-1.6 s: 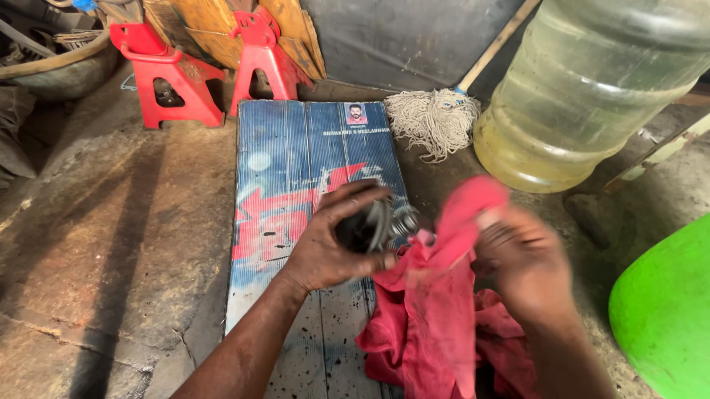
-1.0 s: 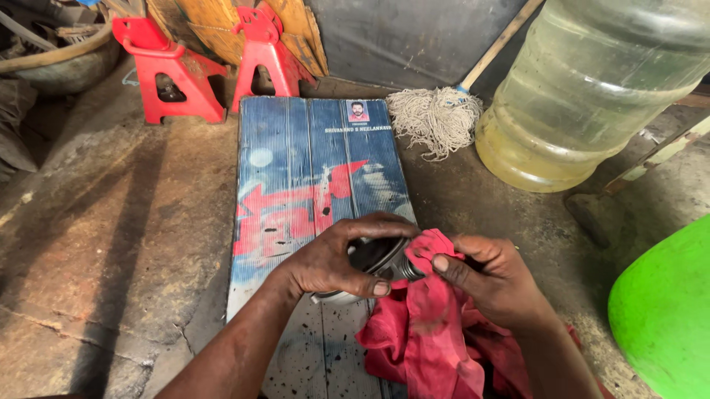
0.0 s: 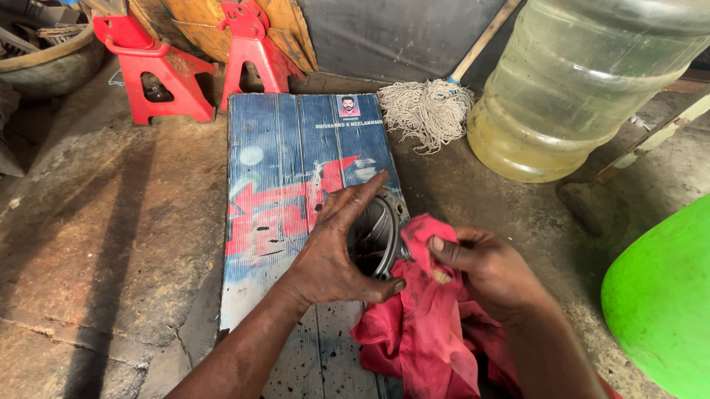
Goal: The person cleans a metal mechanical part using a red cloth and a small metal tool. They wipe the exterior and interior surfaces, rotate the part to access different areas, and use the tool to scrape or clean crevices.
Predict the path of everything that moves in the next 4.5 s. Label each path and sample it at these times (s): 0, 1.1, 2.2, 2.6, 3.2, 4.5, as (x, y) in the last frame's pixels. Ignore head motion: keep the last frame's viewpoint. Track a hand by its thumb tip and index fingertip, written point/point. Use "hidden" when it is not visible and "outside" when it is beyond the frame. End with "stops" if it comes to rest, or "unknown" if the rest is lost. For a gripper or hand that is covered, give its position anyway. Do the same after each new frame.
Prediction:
domed metal mechanical part: (375, 236) (334, 228) (341, 233) (385, 263) (379, 264) (374, 271)
red cloth: (430, 321) (425, 331) (425, 304) (426, 320) (435, 317) (430, 334)
left hand: (395, 291)/(387, 173) (286, 198)/(350, 196) (294, 199)/(350, 195) (374, 260)/(400, 210) (371, 254)/(405, 220) (378, 280)/(391, 245)
right hand: (431, 242)/(419, 245) (400, 239)/(386, 236) (448, 223)/(439, 213) (427, 229)/(419, 231) (455, 217)/(465, 213) (418, 255)/(407, 249)

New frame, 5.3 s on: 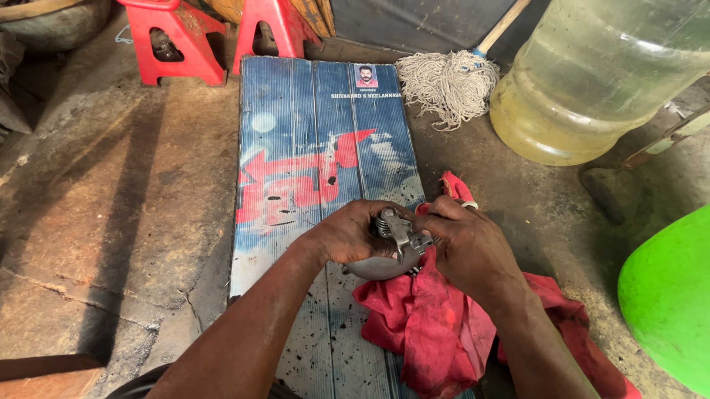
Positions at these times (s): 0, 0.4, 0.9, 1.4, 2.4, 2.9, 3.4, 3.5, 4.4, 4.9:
domed metal mechanical part: (389, 246) (389, 246) (391, 247) (394, 247) (397, 249) (403, 253) (411, 253) (408, 253) (398, 244) (407, 248)
small flat metal tool: (419, 241) (470, 213) hidden hidden hidden hidden hidden hidden (440, 211) (444, 209)
left hand: (395, 254)/(412, 224) (391, 254)/(410, 221) (392, 256)/(413, 223) (393, 258)/(412, 225) (398, 262)/(413, 229) (403, 268)/(427, 238) (399, 265)/(424, 226) (400, 271)/(424, 230) (389, 254)/(409, 210) (399, 260)/(429, 198)
right hand: (443, 242)/(416, 223) (486, 219)/(484, 213) (439, 254)/(450, 247) (447, 226)/(430, 221) (436, 242)/(414, 221) (453, 225)/(444, 216) (455, 251)/(429, 236) (452, 249)/(433, 234) (430, 215)/(429, 209) (430, 206)/(432, 201)

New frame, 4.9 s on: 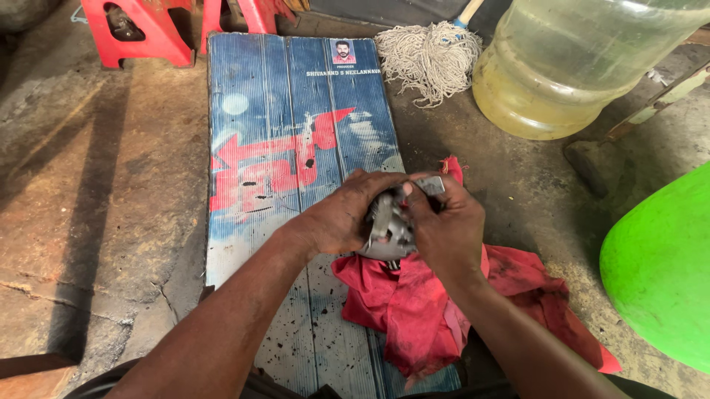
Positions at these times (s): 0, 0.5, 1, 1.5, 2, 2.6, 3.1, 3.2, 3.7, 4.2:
domed metal mechanical part: (388, 229) (384, 232) (374, 227) (385, 221) (384, 218) (364, 199) (392, 224) (394, 220) (393, 203) (387, 204)
small flat metal tool: (425, 187) (415, 195) (382, 212) hidden hidden hidden hidden hidden hidden (415, 228)
left hand: (381, 242)/(409, 176) (372, 244)/(388, 184) (377, 236)/(389, 188) (380, 231)/(394, 155) (377, 224)/(376, 159) (365, 185)/(367, 153) (389, 233)/(402, 167) (395, 231)/(405, 187) (389, 208)/(386, 182) (379, 207)/(375, 177)
right hand: (410, 185)/(413, 180) (408, 192)/(411, 183) (389, 202)/(385, 197) (400, 204)/(393, 194) (437, 208)/(432, 191) (457, 216)/(470, 213) (419, 199)/(399, 196) (419, 196)/(394, 198) (416, 197)/(408, 190) (404, 231)/(393, 231)

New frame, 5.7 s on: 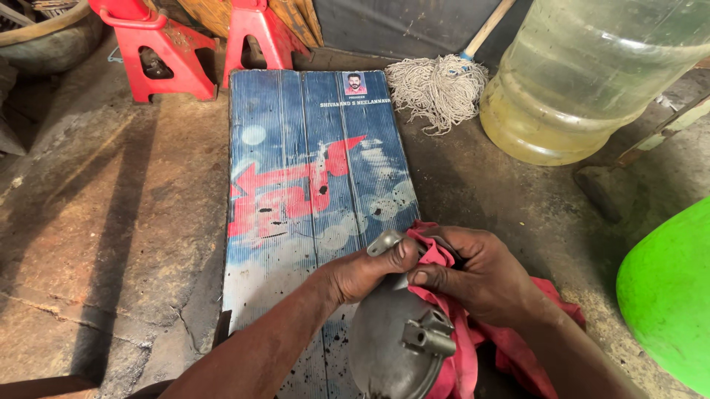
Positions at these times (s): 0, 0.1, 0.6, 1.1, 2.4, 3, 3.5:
domed metal mechanical part: (397, 330) (401, 333) (395, 337) (388, 307) (398, 310) (379, 322) (330, 171)
red cloth: (468, 332) (472, 335) (469, 332) (454, 312) (468, 308) (455, 327) (442, 305)
small flat metal tool: (448, 250) (452, 253) hidden hidden (469, 233) hidden hidden
left hand: (405, 247)/(437, 254) (397, 252)/(435, 248) (409, 257)/(453, 257) (379, 213)/(417, 221) (406, 251)/(415, 218) (434, 297)/(444, 214) (292, 160)/(296, 146)
right hand: (415, 277)/(402, 251) (418, 284)/(405, 263) (435, 290)/(416, 252) (473, 229)/(454, 214) (438, 233)/(441, 237) (415, 238)/(403, 240) (436, 275)/(455, 261)

